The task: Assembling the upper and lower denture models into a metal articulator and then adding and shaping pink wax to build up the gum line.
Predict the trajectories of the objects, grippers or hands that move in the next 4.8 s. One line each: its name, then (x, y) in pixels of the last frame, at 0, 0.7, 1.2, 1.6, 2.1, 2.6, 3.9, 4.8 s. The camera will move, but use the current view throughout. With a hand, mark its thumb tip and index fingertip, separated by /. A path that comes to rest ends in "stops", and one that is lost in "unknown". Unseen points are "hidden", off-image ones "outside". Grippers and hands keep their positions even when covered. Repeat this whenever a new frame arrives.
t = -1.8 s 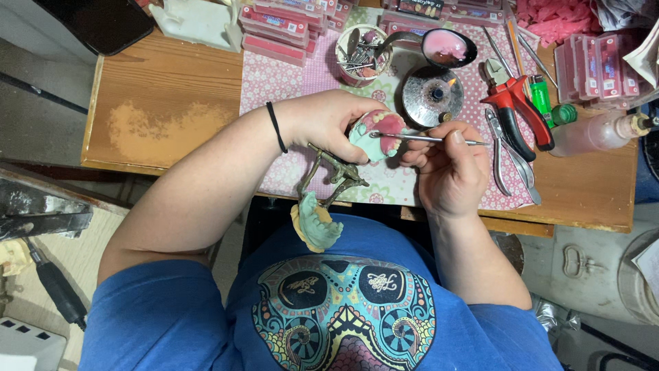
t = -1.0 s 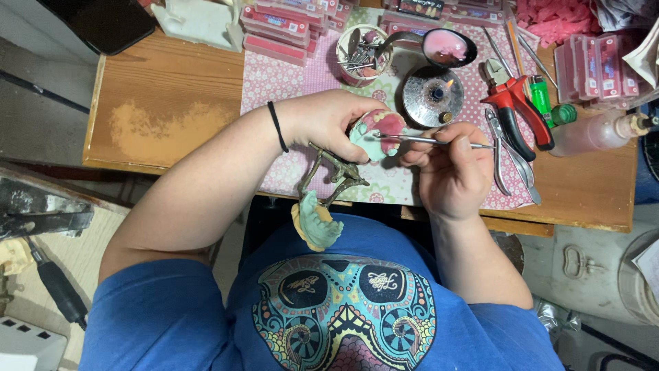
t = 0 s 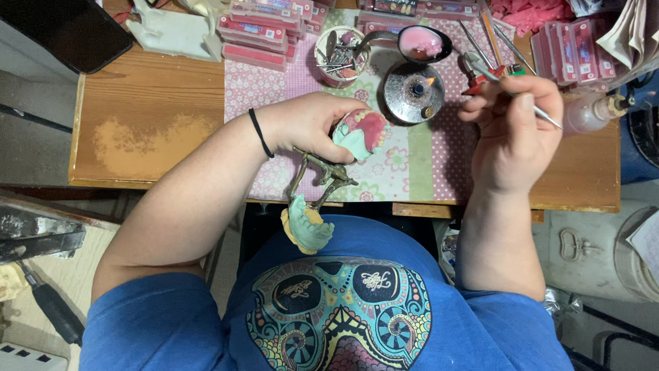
metal articulator with denture models: (331, 172) (319, 175) (317, 181) (317, 179) (316, 183) stops
metal wax spatula: (512, 93) (451, 140) stops
left hand: (348, 161)/(367, 134) (342, 167)/(349, 144) (341, 171)/(349, 145) (342, 170)/(350, 143) (339, 174)/(350, 148) (340, 176)/(352, 149) (340, 174)/(342, 153) (342, 175)/(340, 155)
right hand: (522, 95)/(511, 87) (440, 140)/(441, 136) (394, 156)/(390, 152) (391, 161)/(393, 154) (401, 124)/(394, 122) (350, 143)/(352, 134) (340, 155)/(342, 138) (336, 152)/(341, 145)

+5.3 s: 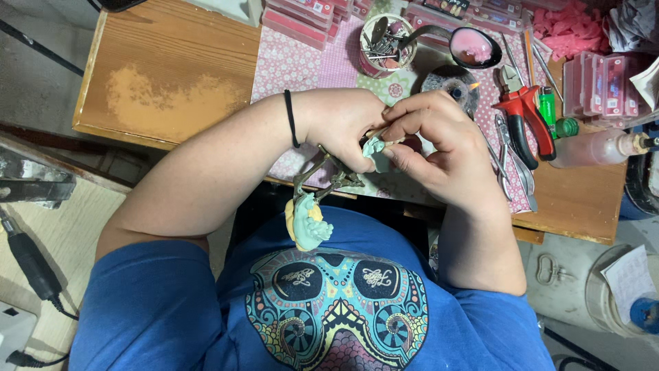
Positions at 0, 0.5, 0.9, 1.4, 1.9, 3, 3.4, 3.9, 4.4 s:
metal articulator with denture models: (341, 176) (340, 175) (340, 174) (367, 136) (372, 154) (400, 168) (397, 164) (385, 158) (381, 159)
left hand: (372, 167)/(371, 147) (370, 165)/(376, 145) (370, 166)/(376, 143) (387, 110)/(410, 54) (383, 130)/(421, 70) (404, 116)/(455, 139) (403, 117)/(451, 135) (389, 115)/(432, 113) (383, 114)/(431, 106)
right hand: (382, 143)/(387, 139) (380, 147)/(385, 134) (380, 144)/(385, 132) (390, 176)/(442, 145) (343, 217)/(449, 130) (376, 216)/(424, 118) (370, 212)/(424, 116) (365, 217)/(430, 102) (396, 159)/(400, 110)

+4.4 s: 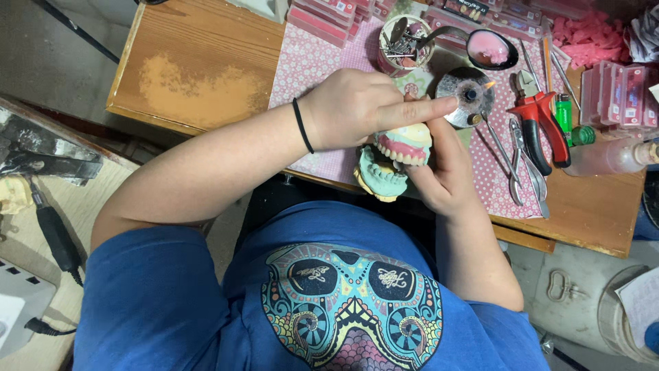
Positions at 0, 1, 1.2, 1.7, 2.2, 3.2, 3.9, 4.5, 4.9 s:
metal articulator with denture models: (393, 155) (404, 151) (404, 151) (404, 150) (403, 150) (402, 150) (399, 152) (400, 154) (398, 136)
left hand: (398, 112)/(445, 104) (395, 148)/(391, 150) (393, 147)/(391, 149) (394, 146)/(391, 147) (393, 146)/(390, 148) (392, 143)/(391, 143) (381, 141)/(398, 103) (399, 119)/(462, 120) (405, 118)/(419, 67)
right hand: (407, 155)/(414, 108) (412, 145)/(427, 116) (413, 144)/(428, 115) (413, 144)/(427, 116) (412, 143)/(426, 115) (411, 147)/(424, 115) (409, 146)/(425, 113) (411, 151)/(446, 116) (416, 209)/(452, 100)

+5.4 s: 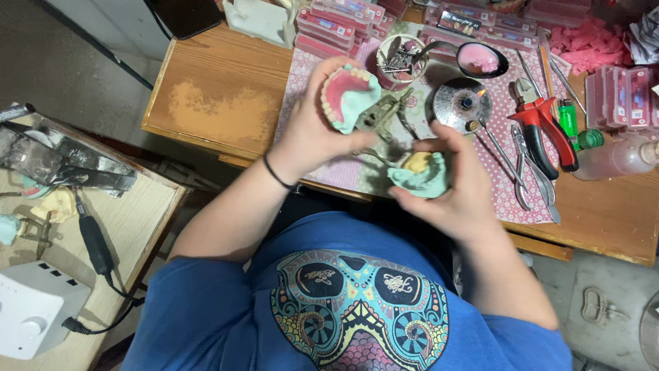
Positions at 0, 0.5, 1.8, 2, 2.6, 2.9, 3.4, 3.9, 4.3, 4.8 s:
metal articulator with denture models: (385, 122) (386, 164) (387, 88) stops
metal wax spatula: (502, 155) (502, 155) (532, 127) (534, 129) (524, 125) (517, 128) (540, 95) (536, 103) (513, 118) (457, 152)
left hand: (377, 143)/(350, 66) (361, 166)/(386, 166) (366, 105)/(377, 96) (366, 107)/(375, 99) (364, 106)/(371, 106) (367, 105)/(373, 109) (368, 109)/(377, 103) (367, 110)/(371, 115) (366, 105)/(371, 101) (367, 102)/(376, 89)
right hand: (395, 194)/(434, 129) (435, 204)/(426, 138) (534, 122)/(519, 112) (548, 129)/(521, 113) (545, 128)/(521, 119) (535, 130)/(511, 122) (560, 92)/(538, 92) (562, 103)/(539, 99) (540, 119)/(519, 115) (479, 149)/(456, 148)

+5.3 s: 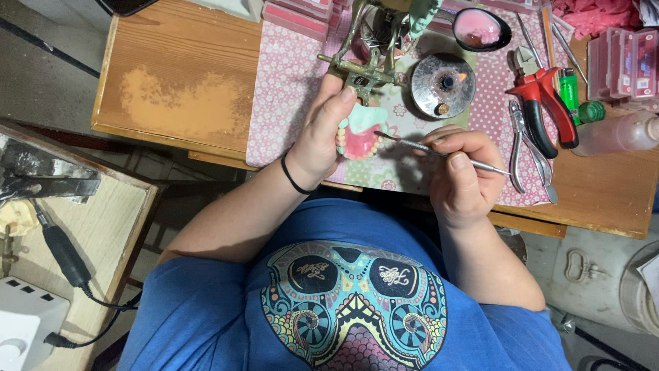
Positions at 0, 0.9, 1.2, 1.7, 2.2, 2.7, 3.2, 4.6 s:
metal wax spatula: (443, 155) (541, 72) (519, 94) (454, 133) (445, 147) (439, 146) (511, 105) (435, 155)
left hand: (349, 91)/(358, 81) (350, 93)/(363, 87) (355, 80)/(357, 83) (353, 91)/(362, 82) (353, 86)/(364, 75) (353, 83)/(367, 69) (348, 91)/(358, 94) (352, 90)/(364, 78)
right hand: (454, 158)/(439, 149) (570, 66)/(540, 63) (552, 93)/(522, 84) (492, 129)/(461, 125) (460, 150)/(438, 143) (454, 151)/(433, 145) (541, 98)/(514, 102) (442, 161)/(421, 151)

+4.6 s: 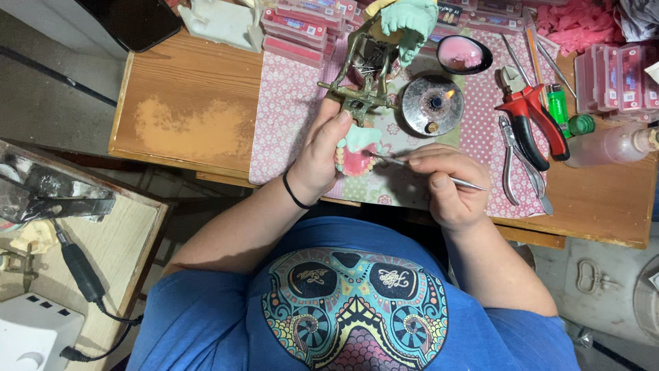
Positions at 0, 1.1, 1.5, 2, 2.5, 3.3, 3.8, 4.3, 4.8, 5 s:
metal wax spatula: (427, 171) (428, 186) (511, 118) (527, 98) (429, 174) (434, 173) (422, 170) (420, 180) (410, 176) (408, 178)
left hand: (347, 112)/(358, 100) (345, 107)/(357, 100) (344, 111)/(357, 105) (343, 113)/(353, 116) (341, 110)/(347, 116) stops
right hand: (434, 177)/(414, 167) (432, 197)/(414, 184) (539, 115)/(511, 117) (552, 97)/(525, 90) (442, 183)/(424, 172) (444, 186)/(428, 172) (436, 185)/(412, 166) (431, 194)/(404, 175) (420, 193)/(397, 171) (415, 195)/(395, 173)

